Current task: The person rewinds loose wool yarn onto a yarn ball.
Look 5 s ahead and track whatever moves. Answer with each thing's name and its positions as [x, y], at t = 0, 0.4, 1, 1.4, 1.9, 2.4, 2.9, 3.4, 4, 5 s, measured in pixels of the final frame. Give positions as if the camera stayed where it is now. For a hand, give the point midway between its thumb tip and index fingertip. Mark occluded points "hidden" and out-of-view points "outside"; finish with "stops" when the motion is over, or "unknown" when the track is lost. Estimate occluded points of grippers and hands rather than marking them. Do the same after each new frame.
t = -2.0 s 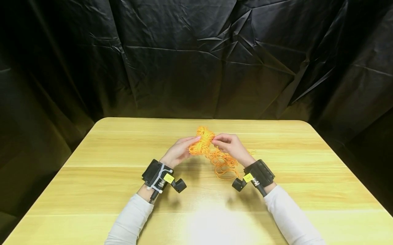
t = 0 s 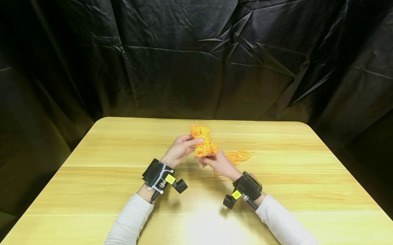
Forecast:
orange yarn ball: [204, 141] [201, 139] [204, 148] [209, 150] [206, 145] [204, 142] [204, 143] [208, 152] [211, 153] [202, 143]
loose orange yarn: [234, 160] [233, 159] [226, 165] [226, 165] [222, 168] [229, 163] [223, 173] [226, 167] [225, 170] [228, 178]
left hand: [198, 139] [196, 137] [199, 141] [202, 145] [199, 140] [197, 139] [199, 140] [203, 150] [204, 149] [196, 141]
right hand: [193, 158] [193, 162] [205, 138] [208, 126] [205, 149] [198, 161] [201, 161] [206, 140] [209, 145] [201, 160]

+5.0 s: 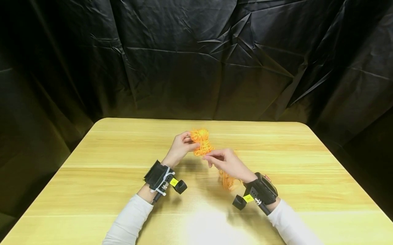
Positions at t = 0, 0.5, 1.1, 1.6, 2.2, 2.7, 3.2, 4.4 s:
orange yarn ball: [201, 143] [207, 151] [208, 149] [204, 142] [203, 143] [208, 152] [211, 156] [201, 139]
left hand: [195, 141] [201, 148] [201, 146] [197, 140] [198, 142] [202, 151] [204, 154] [193, 138]
right hand: [200, 161] [208, 133] [207, 147] [196, 162] [204, 158] [209, 138] [211, 139] [194, 168]

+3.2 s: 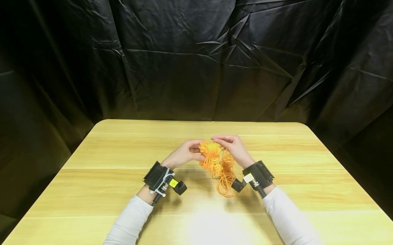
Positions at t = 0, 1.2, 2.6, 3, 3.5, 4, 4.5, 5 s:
orange yarn ball: [211, 157] [200, 140] [210, 150] [206, 146] [201, 139] [205, 148] [210, 159] [209, 152]
left hand: [204, 154] [193, 139] [202, 146] [198, 141] [193, 137] [198, 145] [204, 155] [202, 148]
right hand: [210, 140] [193, 169] [210, 145] [205, 159] [197, 160] [204, 146] [210, 133] [207, 153]

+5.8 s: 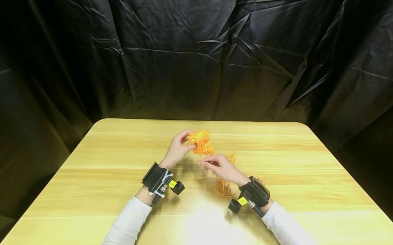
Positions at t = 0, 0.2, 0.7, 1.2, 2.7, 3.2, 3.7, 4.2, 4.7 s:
orange yarn ball: [201, 142] [200, 143] [204, 150] [208, 156] [200, 139] [205, 148] [208, 157] [206, 148] [200, 138]
left hand: [193, 140] [193, 142] [198, 147] [203, 153] [191, 138] [197, 146] [202, 154] [198, 144] [192, 137]
right hand: [196, 166] [198, 163] [204, 142] [208, 136] [201, 157] [209, 137] [213, 129] [206, 153] [198, 163]

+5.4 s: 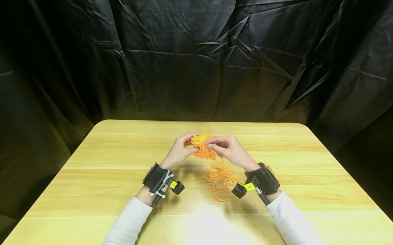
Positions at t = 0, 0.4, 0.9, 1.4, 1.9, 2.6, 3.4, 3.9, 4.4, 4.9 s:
orange yarn ball: [203, 146] [207, 152] [207, 150] [206, 146] [204, 145] [198, 141] [201, 136] [206, 147] [210, 158] [202, 148]
left hand: [196, 142] [200, 150] [200, 149] [199, 142] [196, 144] [194, 138] [194, 134] [198, 142] [199, 156] [194, 145]
right hand: [202, 147] [204, 136] [204, 138] [205, 145] [209, 146] [204, 141] [192, 158] [206, 157] [208, 146] [202, 144]

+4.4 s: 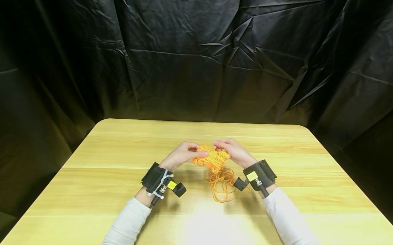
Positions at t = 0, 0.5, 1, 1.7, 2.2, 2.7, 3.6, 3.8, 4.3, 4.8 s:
orange yarn ball: [211, 158] [203, 148] [202, 138] [209, 154] [208, 158] [201, 144] [206, 145] [210, 154] [207, 155] [199, 143]
left hand: [201, 156] [196, 145] [189, 138] [198, 150] [197, 155] [193, 140] [198, 143] [202, 152] [200, 153] [193, 139]
right hand: [209, 146] [204, 144] [195, 161] [208, 149] [204, 148] [198, 151] [208, 158] [211, 148] [206, 143] [196, 156]

